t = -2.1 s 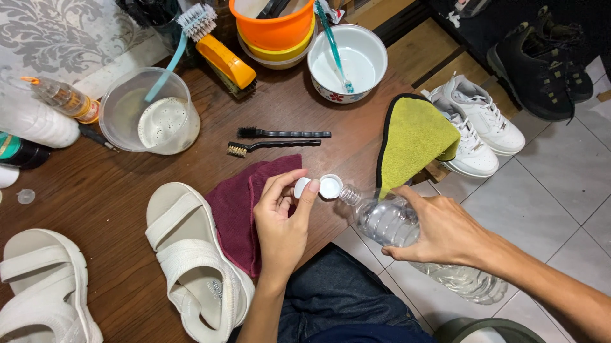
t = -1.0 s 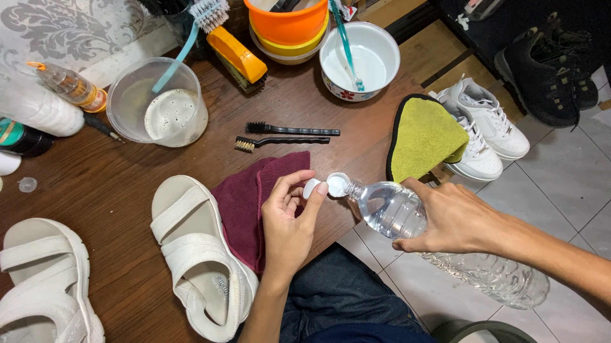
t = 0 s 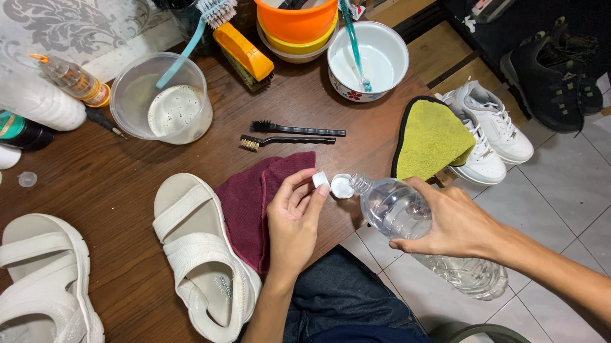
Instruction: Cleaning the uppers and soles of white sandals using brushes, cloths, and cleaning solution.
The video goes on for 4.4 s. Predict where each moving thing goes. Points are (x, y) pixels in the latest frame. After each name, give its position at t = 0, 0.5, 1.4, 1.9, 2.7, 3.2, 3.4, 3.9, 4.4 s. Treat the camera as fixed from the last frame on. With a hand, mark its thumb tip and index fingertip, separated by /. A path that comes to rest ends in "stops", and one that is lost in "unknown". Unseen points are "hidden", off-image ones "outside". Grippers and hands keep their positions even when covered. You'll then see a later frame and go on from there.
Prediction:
large clear plastic bottle: (428, 236) (413, 222) (419, 223) (487, 339) (397, 222) (392, 213) (390, 210) (386, 203) (386, 203)
white bottle screw cap: (321, 181) (347, 178) (404, 178) (534, 301) (408, 210) (403, 205) (401, 203) (396, 198) (396, 198)
green cloth with black trim: (430, 137) (430, 137) (430, 137) (430, 137) (430, 137) (430, 137) (430, 137) (430, 137) (443, 155)
left hand: (327, 188)/(316, 170) (348, 181)/(343, 165) (418, 188)/(410, 161) (525, 321)/(505, 189) (336, 201)/(328, 179) (329, 198)/(323, 178) (330, 198)/(324, 179) (340, 214)/(333, 193) (339, 221)/(331, 200)
right hand: (393, 242)/(397, 187) (389, 244)/(392, 181) (392, 252)/(414, 176) outside/(430, 261) (384, 223)/(410, 206) (380, 204)/(399, 196) (378, 210)/(398, 203) (453, 142)/(453, 138) (474, 123)/(476, 137)

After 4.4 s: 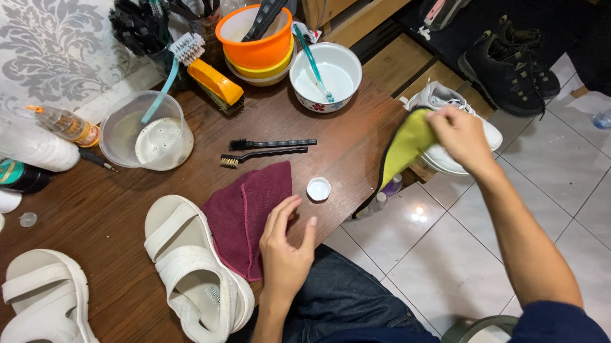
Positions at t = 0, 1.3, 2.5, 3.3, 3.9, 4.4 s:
small white open lid: (319, 189) (319, 177) (324, 164) stops
green cloth with black trim: (405, 148) (360, 211) (358, 209) (277, 319) (260, 296) (257, 304)
white strappy sandal: (196, 269) (196, 269) (196, 269) (196, 269) (201, 254) (205, 241)
left hand: (311, 218)/(302, 199) (331, 191)/(295, 156) outside (216, 326)/(176, 307) (245, 318)/(187, 293) (172, 281)/(200, 242)
right hand: (428, 115)/(433, 127) (331, 180)/(325, 179) (364, 149)/(353, 157) (277, 282)/(268, 278) (262, 313)/(244, 273) (254, 301)/(242, 275)

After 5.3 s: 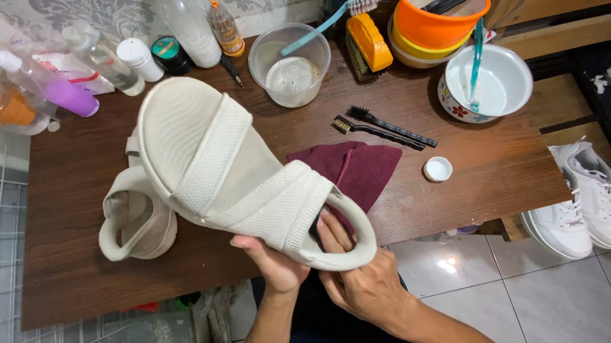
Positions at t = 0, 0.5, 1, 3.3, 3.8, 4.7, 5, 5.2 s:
green cloth with black trim: (317, 232) (304, 238) (320, 230) (319, 308) (307, 224) (315, 275) (318, 231) (318, 237)
white strappy sandal: (253, 181) (228, 186) (247, 182) (254, 193) (259, 175) (290, 179) (282, 169) (269, 168)
left hand: (236, 243)/(272, 187) (224, 243)/(267, 187) (235, 248)/(272, 191) (243, 260)/(262, 209) (239, 224)/(267, 183) (253, 202)/(289, 175) (240, 196)/(280, 164) (228, 196)/(267, 162)
right hand: (322, 257)/(319, 222) (325, 268)/(312, 240) (327, 264)/(326, 224) (314, 266)/(322, 223) (319, 273)/(308, 222) (317, 282)/(297, 238) (337, 253)/(314, 217) (334, 272)/(316, 247)

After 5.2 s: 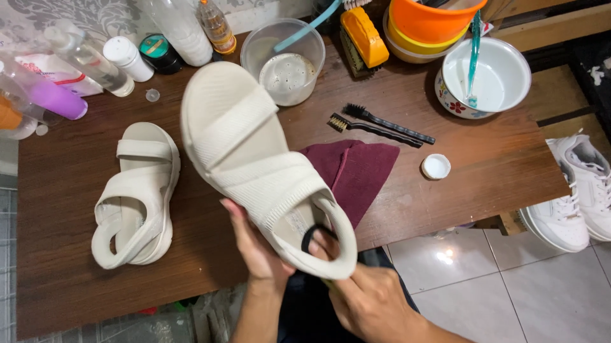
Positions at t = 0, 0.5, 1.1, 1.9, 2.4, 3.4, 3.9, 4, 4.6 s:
green cloth with black trim: (317, 243) (312, 242) (305, 246) (370, 253) (303, 262) (371, 258) (371, 253) (370, 252) (367, 250)
white strappy sandal: (265, 171) (272, 181) (293, 191) (314, 227) (319, 243) (315, 203) (318, 200) (319, 196) (318, 195)
left hand: (224, 204)/(263, 166) (236, 207)/(282, 176) (250, 201)/(294, 180) (279, 211)/(303, 212) (298, 213)/(327, 229) (283, 281)/(272, 183) (308, 254)/(256, 185) stops
right hand: (334, 278)/(315, 254) (330, 281)/(312, 240) (331, 267)/(301, 228) (364, 225)/(338, 189) (347, 266)/(321, 261) (335, 217)/(335, 198) (328, 229)/(333, 225) (328, 214)/(331, 214) (323, 215)/(307, 210)

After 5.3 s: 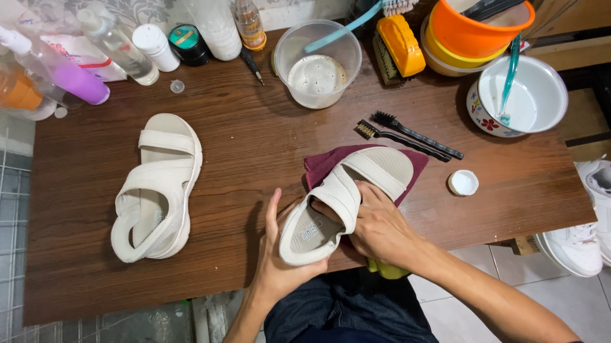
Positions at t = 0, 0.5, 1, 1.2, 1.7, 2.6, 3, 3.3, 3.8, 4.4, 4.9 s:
green cloth with black trim: (387, 268) (387, 269) (390, 269) (386, 269) (383, 272) (392, 272) (420, 263) (377, 199) (382, 275) (391, 263) (385, 261)
left hand: (328, 258)/(275, 188) (330, 257)/(276, 189) (334, 257)/(272, 188) (332, 259)/(272, 189) (332, 257)/(277, 196) (333, 252)/(280, 197) (332, 249)/(301, 211) (334, 250)/(303, 213) (333, 252)/(284, 198) stops
right hand: (352, 221)/(352, 227) (355, 224)/(325, 208) (347, 225)/(337, 229) (346, 227)/(350, 215) (339, 229)/(343, 177) (361, 221)/(341, 202) (377, 238)/(348, 210) (382, 228)/(368, 201) (378, 236)/(363, 205) (367, 206)/(352, 177) (372, 202)/(345, 168)

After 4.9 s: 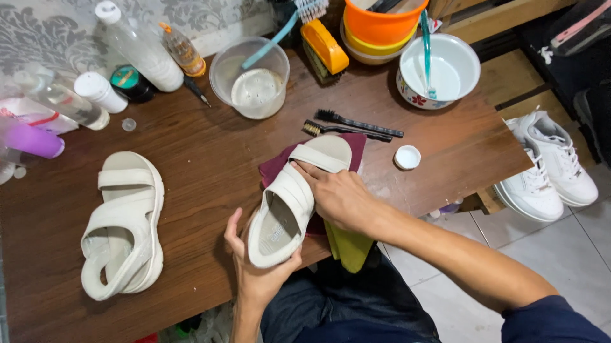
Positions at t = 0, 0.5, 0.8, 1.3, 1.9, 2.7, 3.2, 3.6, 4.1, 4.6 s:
green cloth with black trim: (349, 244) (350, 250) (354, 257) (355, 253) (365, 268) (377, 231) (369, 238) (362, 244) (381, 230) (375, 231)
white strappy sandal: (294, 198) (298, 195) (298, 200) (296, 197) (288, 199) (276, 199) (276, 195) stops
maroon cloth: (310, 171) (310, 171) (310, 171) (310, 171) (310, 171) (313, 166) (310, 157) (310, 150) stops
left hand: (298, 246)/(241, 207) (296, 244)/(242, 207) (297, 244)/(232, 208) (298, 243)/(234, 210) (287, 248)/(229, 207) (263, 234)/(237, 185) (266, 232)/(233, 186) (269, 227)/(233, 184) (270, 229)/(238, 184) (273, 224)/(238, 183)
right hand: (327, 191)/(296, 165) (317, 214)/(317, 213) (341, 212)/(311, 186) (340, 202)/(311, 170) (365, 236)/(337, 214) (348, 206)/(315, 187) (339, 206)/(317, 169) (357, 209)/(336, 187) (341, 183)/(326, 158) (352, 197)/(328, 165)

